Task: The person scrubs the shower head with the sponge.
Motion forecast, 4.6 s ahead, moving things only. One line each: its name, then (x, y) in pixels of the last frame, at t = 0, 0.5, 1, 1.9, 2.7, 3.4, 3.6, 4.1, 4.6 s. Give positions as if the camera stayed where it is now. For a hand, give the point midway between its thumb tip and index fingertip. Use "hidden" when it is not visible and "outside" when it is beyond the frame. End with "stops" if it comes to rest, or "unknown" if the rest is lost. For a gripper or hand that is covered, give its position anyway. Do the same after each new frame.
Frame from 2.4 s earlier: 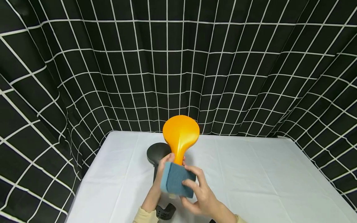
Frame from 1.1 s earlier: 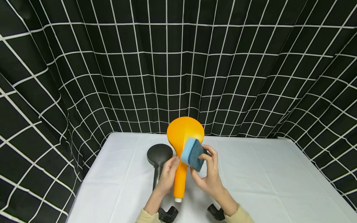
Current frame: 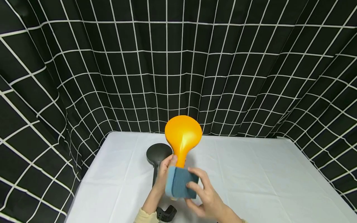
orange shower head: (181, 147) (178, 145) (181, 148) (187, 159) (189, 163) stops
blue sponge: (181, 183) (191, 152) (182, 199) (209, 172) (209, 174) (209, 174) (209, 174) (210, 174) (209, 169)
left hand: (184, 159) (186, 160) (185, 158) (192, 165) (194, 170) (182, 165) (166, 161) (160, 172) (163, 167)
right hand: (190, 190) (196, 165) (189, 207) (213, 176) (211, 178) (213, 175) (214, 174) (212, 179) (212, 173)

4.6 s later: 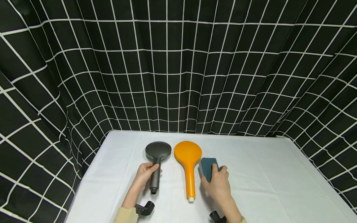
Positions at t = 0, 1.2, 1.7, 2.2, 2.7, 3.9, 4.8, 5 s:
gray shower head: (157, 159) (173, 159) (178, 154) (174, 157) (183, 136) (175, 152) (175, 150) (173, 165)
blue sponge: (209, 168) (177, 142) (194, 127) (178, 135) (168, 146) (195, 127) (196, 132) (179, 150)
left hand: (163, 166) (178, 166) (179, 169) (180, 168) (177, 166) stops
right hand: (211, 171) (179, 151) (193, 134) (182, 142) (172, 153) (196, 135) (197, 141) (185, 159)

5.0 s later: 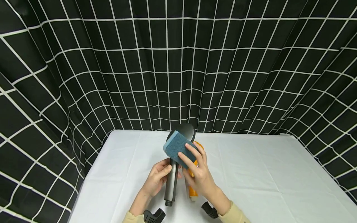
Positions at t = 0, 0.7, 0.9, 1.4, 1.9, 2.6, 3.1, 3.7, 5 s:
gray shower head: (174, 165) (175, 164) (178, 152) (176, 153) (177, 151) (176, 152) (177, 151) (182, 154) (182, 153)
blue sponge: (180, 149) (182, 151) (195, 136) (193, 138) (197, 132) (194, 138) (200, 136) (207, 128) (211, 137)
right hand: (186, 158) (188, 158) (199, 145) (196, 148) (201, 139) (199, 147) (205, 143) (215, 131) (217, 139)

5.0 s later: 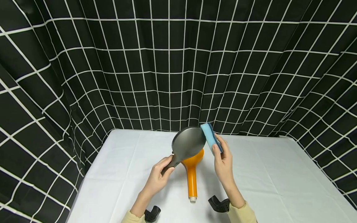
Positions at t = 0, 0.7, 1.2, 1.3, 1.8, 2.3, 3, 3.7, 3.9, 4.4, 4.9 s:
gray shower head: (182, 153) (182, 153) (182, 153) (182, 153) (182, 153) (181, 153) (181, 154) (180, 156) (182, 154) (174, 160) (182, 151)
blue sponge: (211, 138) (212, 140) (204, 138) (209, 137) (202, 140) (210, 136) (197, 142) (194, 146) (206, 137) (187, 151) (212, 137)
right hand: (218, 140) (220, 138) (209, 142) (214, 139) (203, 147) (208, 142) (195, 151) (194, 153) (204, 144) (188, 160) (215, 140)

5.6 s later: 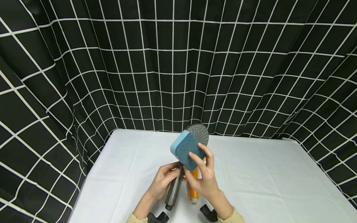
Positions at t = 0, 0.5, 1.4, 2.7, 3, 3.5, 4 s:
gray shower head: (181, 168) (190, 158) (189, 158) (186, 159) (186, 159) (182, 168) (187, 159)
blue sponge: (187, 150) (207, 135) (203, 144) (198, 145) (196, 142) (185, 150) (196, 141)
left hand: (187, 168) (189, 175) stops
right hand: (192, 161) (207, 143) (206, 152) (201, 152) (199, 150) (191, 157) (198, 147)

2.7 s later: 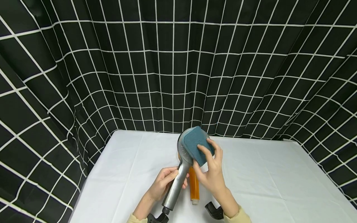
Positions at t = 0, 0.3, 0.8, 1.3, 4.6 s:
gray shower head: (186, 160) (186, 160) (182, 169) (187, 160) (174, 147)
blue sponge: (199, 146) (196, 143) (186, 151) (196, 142) (175, 183)
left hand: (186, 174) (186, 173) (186, 173) (187, 174) (176, 159)
right hand: (201, 153) (199, 151) (191, 158) (199, 148) (180, 191)

